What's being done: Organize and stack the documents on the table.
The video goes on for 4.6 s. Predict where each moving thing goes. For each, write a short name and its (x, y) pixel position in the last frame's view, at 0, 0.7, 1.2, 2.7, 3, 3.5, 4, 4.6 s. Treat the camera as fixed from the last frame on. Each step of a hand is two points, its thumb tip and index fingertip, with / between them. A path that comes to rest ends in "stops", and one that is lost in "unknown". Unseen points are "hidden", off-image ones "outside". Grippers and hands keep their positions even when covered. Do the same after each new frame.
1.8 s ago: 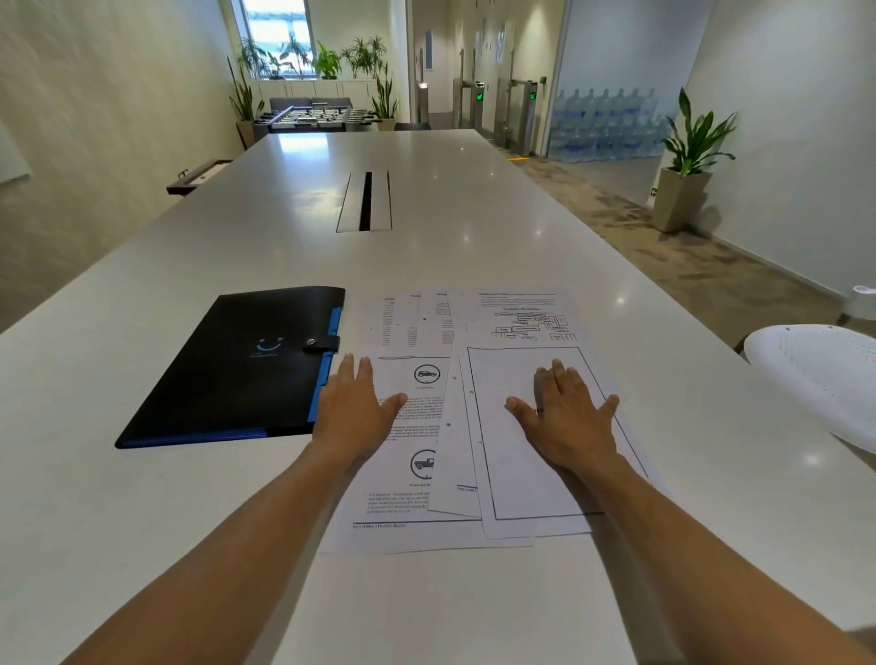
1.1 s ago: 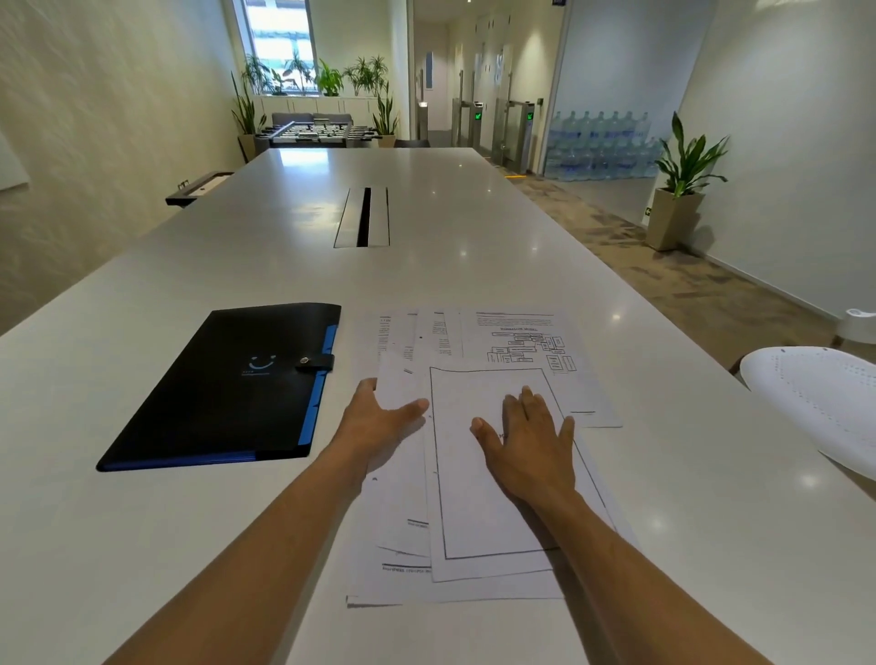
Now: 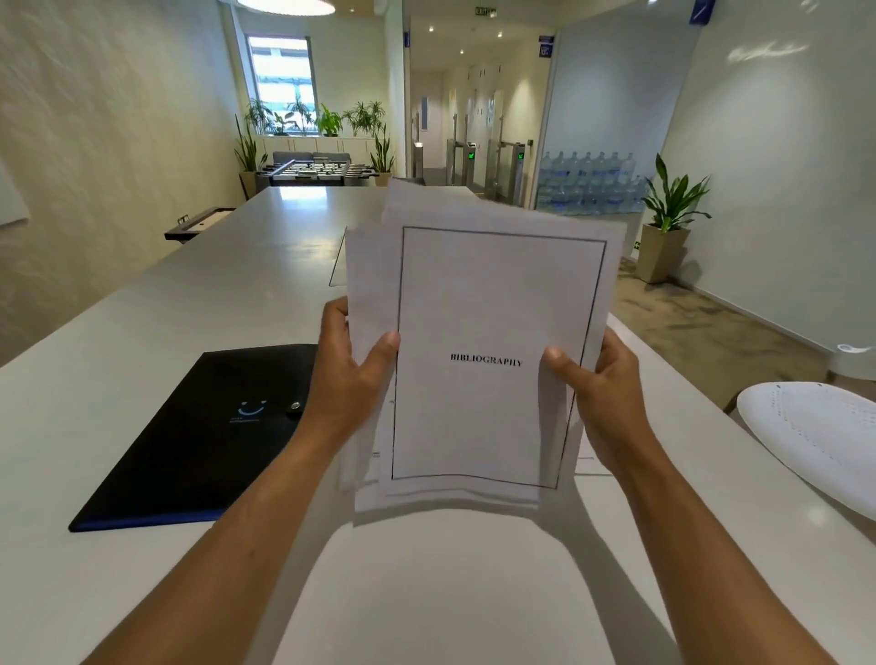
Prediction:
stack of white printed documents: (482, 359) (469, 378) (532, 405) (431, 433) (428, 433) (444, 380) (453, 364) (455, 370)
left hand: (398, 331)/(371, 300) (417, 387)/(391, 356) (377, 413)/(355, 394) (398, 420)/(373, 403) (392, 428)/(376, 394) (401, 381)/(390, 345) (412, 325)/(383, 282) (408, 315)/(379, 282)
right hand: (546, 344)/(553, 317) (515, 410)/(527, 379) (587, 410)/(588, 397) (481, 434)/(501, 414) (493, 430)/(504, 419) (513, 377)/(519, 357) (506, 340)/(541, 291) (511, 339)/(539, 296)

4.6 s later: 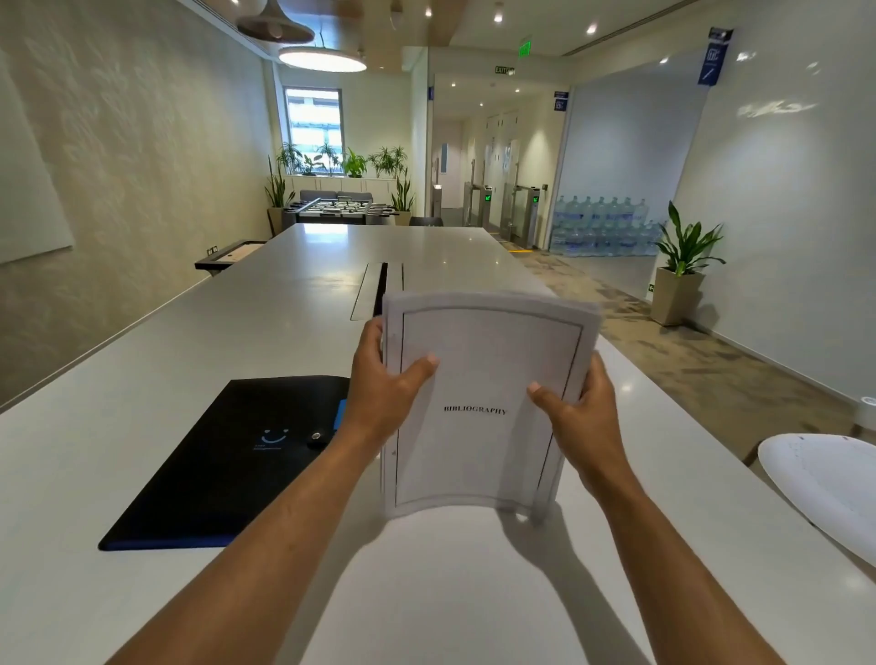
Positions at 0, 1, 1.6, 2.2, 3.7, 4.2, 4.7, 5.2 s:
stack of white printed documents: (476, 409) (476, 407) (475, 400) (486, 366) (479, 423) (475, 428) (471, 428) (466, 424)
left hand: (433, 355)/(407, 323) (401, 345)/(385, 299) (407, 409)/(405, 398) (426, 403)/(415, 388) (413, 382)/(408, 338) (380, 366)/(379, 338) (375, 375)/(367, 351) (379, 387)/(362, 355)
right hand: (529, 381)/(556, 341) (538, 378)/(579, 318) (524, 457)/(530, 434) (534, 443)/(543, 424) (561, 401)/(591, 348) (579, 397)/(598, 354) (574, 402)/(580, 381) (563, 424)/(566, 409)

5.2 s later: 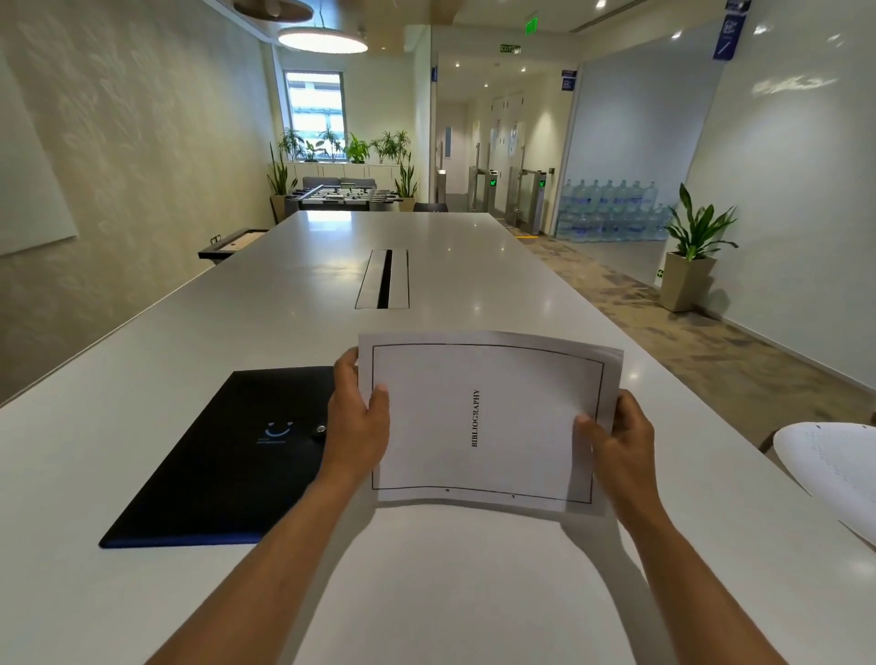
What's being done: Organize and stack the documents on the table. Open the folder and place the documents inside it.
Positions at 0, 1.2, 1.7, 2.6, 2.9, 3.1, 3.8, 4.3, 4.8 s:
stack of white printed documents: (478, 418) (452, 376) (473, 392) (461, 460) stops
left hand: (385, 379)/(367, 346) (401, 366)/(397, 350) (430, 412)/(415, 392) (417, 454)/(405, 427) (413, 453)/(399, 442) (371, 435)/(362, 429) (300, 458)/(298, 434) (296, 462)/(293, 434) (317, 450)/(294, 433)
right hand: (578, 418)/(583, 402) (528, 425)/(557, 385) (526, 435)/(531, 409) (522, 481)/(522, 464) (527, 483)/(533, 472) (496, 455)/(501, 427) (320, 450)/(328, 424) (298, 432)/(330, 443) (334, 427)/(340, 433)

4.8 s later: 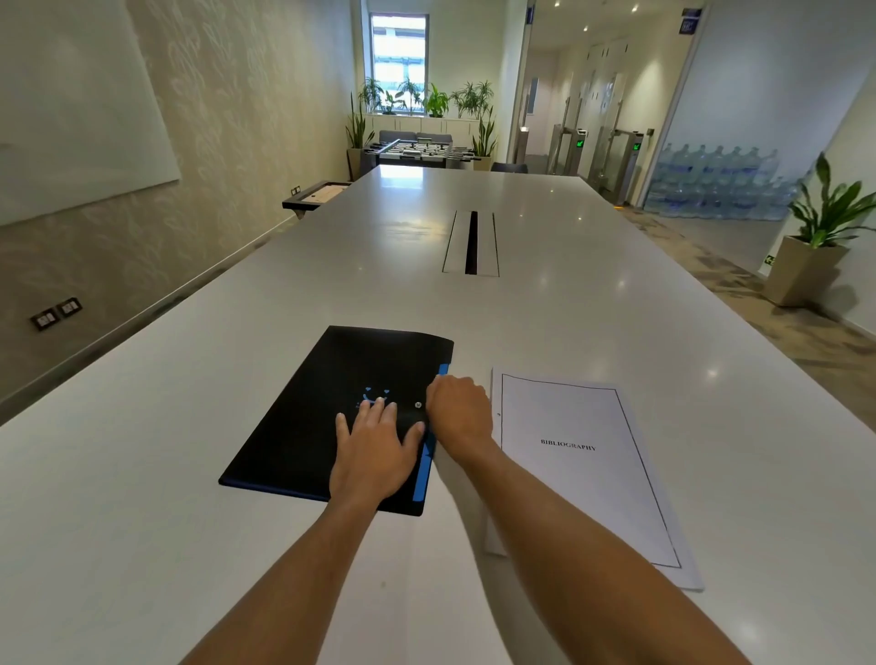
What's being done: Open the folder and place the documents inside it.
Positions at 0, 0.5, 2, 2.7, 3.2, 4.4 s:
black and blue smiley folder: (356, 413) (361, 416) (380, 426) (379, 438) stops
left hand: (417, 420)/(392, 398) (433, 435)/(414, 395) (386, 405)/(386, 345) (440, 441)/(431, 430) (486, 477)/(438, 446) (483, 475)/(436, 446)
right hand: (433, 398)/(438, 405) (464, 388)/(467, 383) (486, 398)/(483, 391) (596, 434)/(601, 431) (617, 462)/(652, 469) (623, 444)/(648, 451)

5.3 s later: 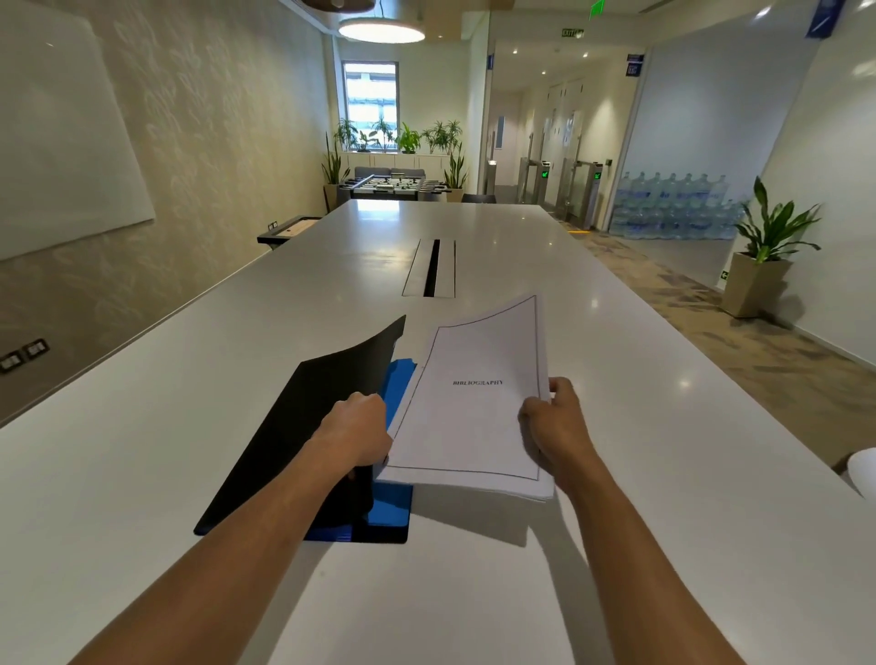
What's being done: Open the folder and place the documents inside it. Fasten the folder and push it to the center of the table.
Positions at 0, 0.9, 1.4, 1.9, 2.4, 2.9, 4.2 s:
stack of white printed documents: (472, 398) (457, 517) (468, 530) hidden hidden hidden hidden
black and blue smiley folder: (326, 436) (395, 452) (398, 456) (402, 456) (399, 461) (397, 461) (403, 454)
left hand: (380, 433)/(377, 434) (455, 429)/(452, 426) (468, 437)/(466, 429) (488, 460)/(484, 428) (459, 462)/(456, 419) (452, 456)/(460, 432) (352, 427)/(325, 410)
right hand: (530, 408)/(530, 391) (427, 444)/(440, 426) (459, 433)/(477, 400) (492, 433)/(497, 417) (472, 448)/(469, 426) (473, 466)/(461, 436) (457, 452)/(478, 453)

